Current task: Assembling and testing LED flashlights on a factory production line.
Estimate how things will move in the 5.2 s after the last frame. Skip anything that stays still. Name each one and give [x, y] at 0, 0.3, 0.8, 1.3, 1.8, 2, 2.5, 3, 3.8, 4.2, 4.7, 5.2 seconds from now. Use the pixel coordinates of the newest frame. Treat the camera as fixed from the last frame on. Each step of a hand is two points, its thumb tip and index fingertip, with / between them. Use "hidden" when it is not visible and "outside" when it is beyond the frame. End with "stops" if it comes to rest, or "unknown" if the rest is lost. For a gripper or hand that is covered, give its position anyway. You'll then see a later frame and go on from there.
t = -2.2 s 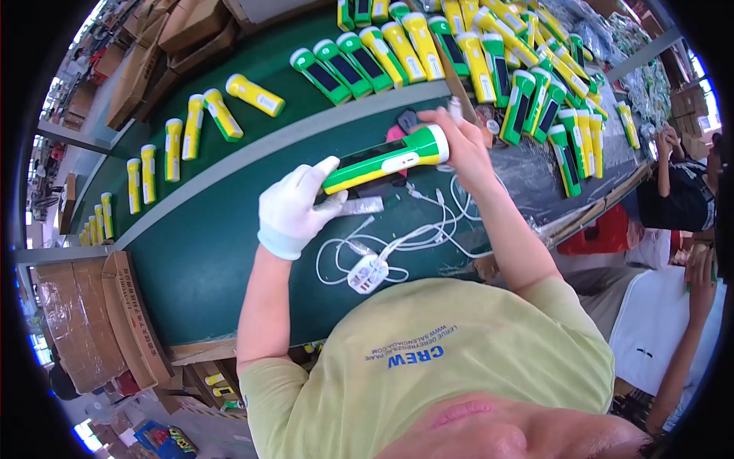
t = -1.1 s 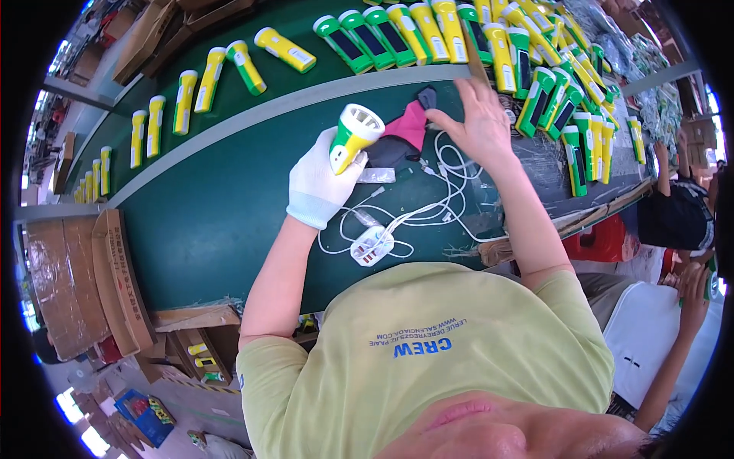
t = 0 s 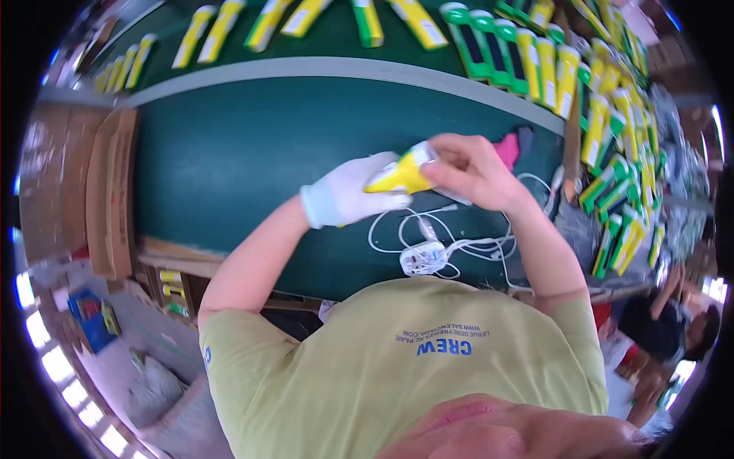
green and yellow flashlight: [401, 174] [443, 160] [425, 156] [235, 135] [172, 102] [139, 148] stops
shallow cardboard tray: [111, 193] [111, 193] [153, 197] [236, 145] [156, 138] [139, 151] [148, 154] stops
green and yellow flashlight: [307, 14] [307, 14] [307, 14] [307, 14] [307, 14] [307, 14] [344, 1] [486, 168] [464, 170] [491, 171] [509, 193] [503, 189]
white charging cable: [522, 218] [522, 218] [522, 218] [522, 218] [522, 218] [522, 218] [542, 238] [536, 237] [536, 238] [516, 260] [526, 223] [519, 229]
left hand: [414, 202]/[405, 177] [410, 191]/[397, 144] [182, 223]/[174, 215] [234, 232]/[223, 215] [153, 208]/[153, 203] [152, 197]/[138, 183] [342, 25]/[317, 5] [422, 121]/[426, 133] [465, 130]/[474, 141] [475, 132]/[483, 136] [516, 169]/[514, 164] [503, 145]/[509, 156]
right hand: [433, 173]/[425, 155] [409, 216]/[407, 156] [418, 195]/[416, 133] [428, 143]/[448, 72] [582, 195]/[582, 191] [550, 183]/[560, 195] [580, 194]/[579, 186] [578, 177]/[549, 150] [564, 192]/[558, 177] [497, 198]/[496, 189] [473, 264]/[468, 261] [469, 291]/[465, 286]

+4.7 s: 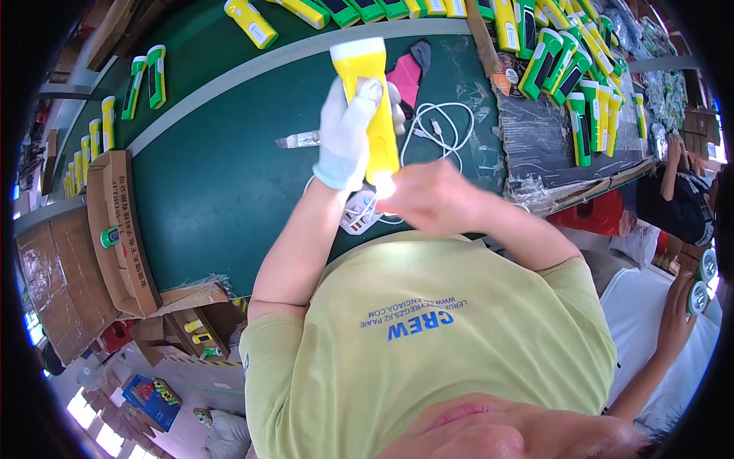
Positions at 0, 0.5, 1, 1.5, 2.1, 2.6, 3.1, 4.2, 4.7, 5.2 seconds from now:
green and yellow flashlight: [369, 109] [359, 109] [384, 113] [363, 145] [305, 126] [340, 120] [355, 127] [632, 65] outside outside
white charging cable: [442, 132] [439, 141] [440, 130] [421, 176] [465, 146] [449, 126] [437, 133] [461, 123] [464, 115] [474, 123]
left hand: [376, 82]/[382, 80] [348, 70]/[372, 76] [358, 95]/[392, 93] [321, 102]/[380, 112] [268, 95]/[325, 83] [324, 94]/[328, 88] [303, 75]/[367, 82] [305, 97]/[339, 84] [283, 47]/[270, 43] [268, 18]/[269, 20]
right hand: [397, 199]/[386, 198] [406, 228]/[397, 225] [408, 161]/[393, 156] [397, 123]/[390, 115] [530, 103]/[530, 88] [378, 184]/[394, 136] [392, 145]/[362, 174] [523, 74]/[514, 75] [530, 4]/[548, 12] outside

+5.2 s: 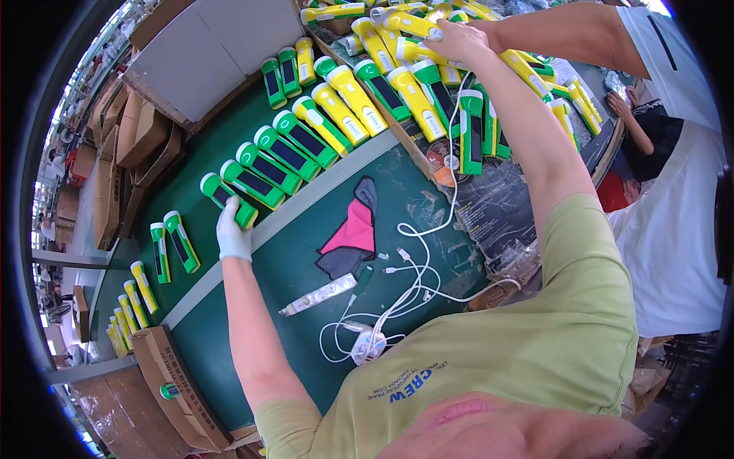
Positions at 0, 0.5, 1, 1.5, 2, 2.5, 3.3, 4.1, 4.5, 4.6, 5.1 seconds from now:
green and yellow flashlight: [409, 24] [428, 35] stops
green and yellow flashlight: [228, 200] [285, 243] [337, 306] [301, 290] [317, 281] [383, 338] [289, 270] [314, 286] [334, 283] [332, 294] [326, 311]
white charging cable: [442, 218] [429, 244] [411, 304] [414, 288] [410, 261] [452, 346] [419, 289] [408, 267] [404, 262] [406, 314] [395, 330]
left hand: [233, 199]/[235, 197] [275, 273]/[258, 248] [308, 296]/[326, 282] [278, 264]/[302, 252] [326, 265]/[322, 250] [417, 344]/[406, 296] [263, 241]/[289, 234] [303, 255]/[317, 238] [306, 269]/[342, 250] [302, 272]/[337, 248] [332, 301]/[320, 267]
right hand: [427, 42]/[444, 25] [442, 71]/[453, 63] [378, 270]/[355, 241] [392, 243]/[380, 244] [356, 299]/[345, 301] [389, 340]/[383, 302] [379, 286]/[372, 274] [384, 338]/[373, 332] [371, 295]/[363, 295] [368, 279]/[358, 277] [361, 288]/[354, 286]

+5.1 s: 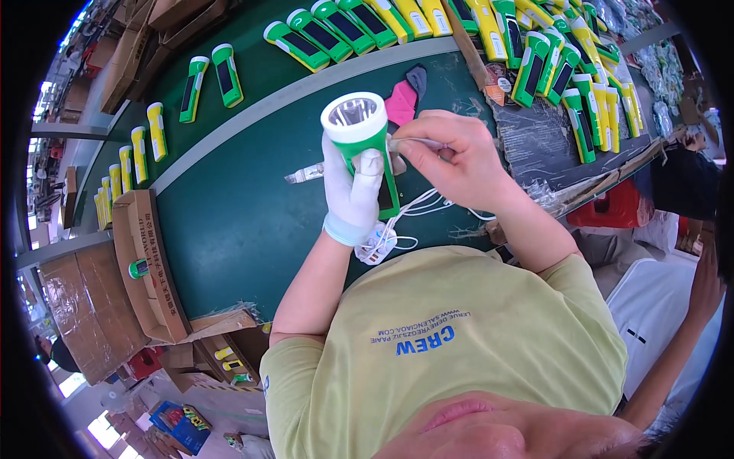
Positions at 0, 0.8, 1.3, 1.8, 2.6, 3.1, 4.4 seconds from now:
green and yellow flashlight: [365, 151] [537, 43] [575, 25] [559, 17] [670, 71] outside hidden
green and yellow flashlight: [227, 76] [227, 76] [227, 76] [234, 70] [254, 69] [251, 74] [364, 164]
white charging cable: [430, 203] [461, 158] [487, 164] [481, 165] [460, 147] [476, 164] [453, 197]
left hand: [372, 147]/[362, 118] [348, 134]/[353, 102] [264, 96]/[254, 90] [246, 87]/[224, 82] [262, 94]/[240, 82] [259, 96]/[239, 84] [317, 181]/[316, 150]
right hand: [407, 143]/[399, 139] [491, 93]/[483, 84] [575, 43]/[591, 48] [565, 33]/[579, 42] [626, 100]/[598, 67] [564, 27]/[569, 33] [419, 158]/[407, 129]

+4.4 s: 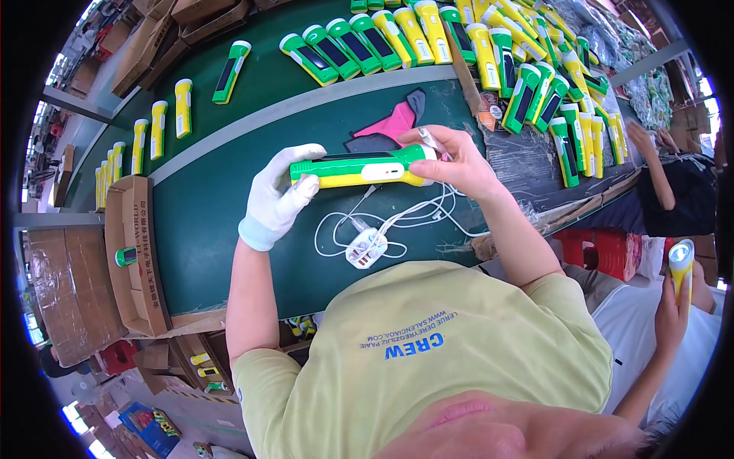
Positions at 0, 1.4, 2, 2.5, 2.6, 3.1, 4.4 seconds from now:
green and yellow flashlight: [362, 169] [377, 146] [373, 142] [375, 150] [371, 163] [366, 167] [382, 115]
white charging cable: [442, 207] [452, 162] [446, 173] [459, 161] [448, 175] [465, 156] [449, 180]
left hand: [319, 180]/[319, 153] [384, 137]/[384, 127] [348, 121]/[380, 126] [345, 130]/[388, 132] [345, 130]/[381, 130] [375, 164]/[365, 142] [194, 96]/[226, 75]
right hand: [413, 168]/[404, 143] [397, 202]/[389, 198] [390, 242]/[380, 236] [393, 194]/[383, 190] [406, 169]/[395, 165] [407, 164]/[402, 156] [435, 99]/[426, 106]

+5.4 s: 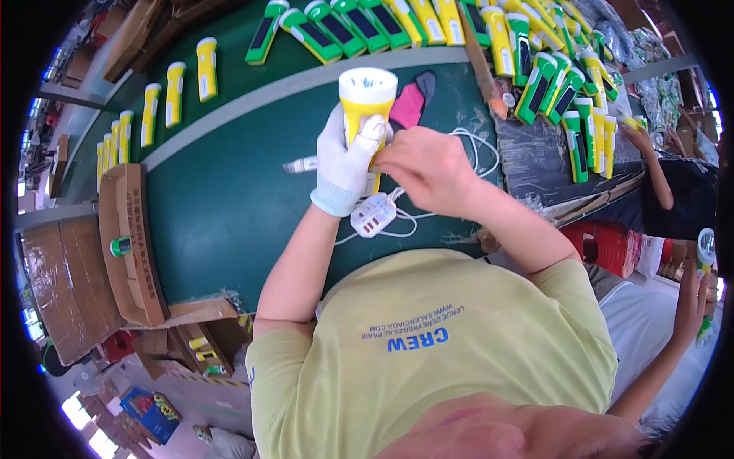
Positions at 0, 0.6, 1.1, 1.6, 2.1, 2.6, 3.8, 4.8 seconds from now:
green and yellow flashlight: [367, 124] [380, 139] [371, 161] [333, 148] [477, 65] [575, 42] hidden hidden
green and yellow flashlight: hidden hidden hidden hidden hidden hidden [368, 147] [358, 165]
white charging cable: [473, 155] [470, 160] [440, 200] [472, 162] [473, 165] [480, 163] [456, 182] [441, 192]
left hand: [368, 113]/[372, 107] [352, 112]/[388, 113] [356, 135]/[381, 127] [285, 122]/[346, 111] [348, 144]/[328, 111] [306, 124]/[296, 102] [351, 180]/[342, 141] [358, 137]/[366, 130]
right hand: [393, 170]/[387, 165] [410, 153]/[393, 149] [410, 147]/[400, 136] [475, 97]/[474, 89] [502, 114]/[505, 96] [586, 53]/[595, 66] [438, 124]/[421, 132] [409, 131]/[411, 103]

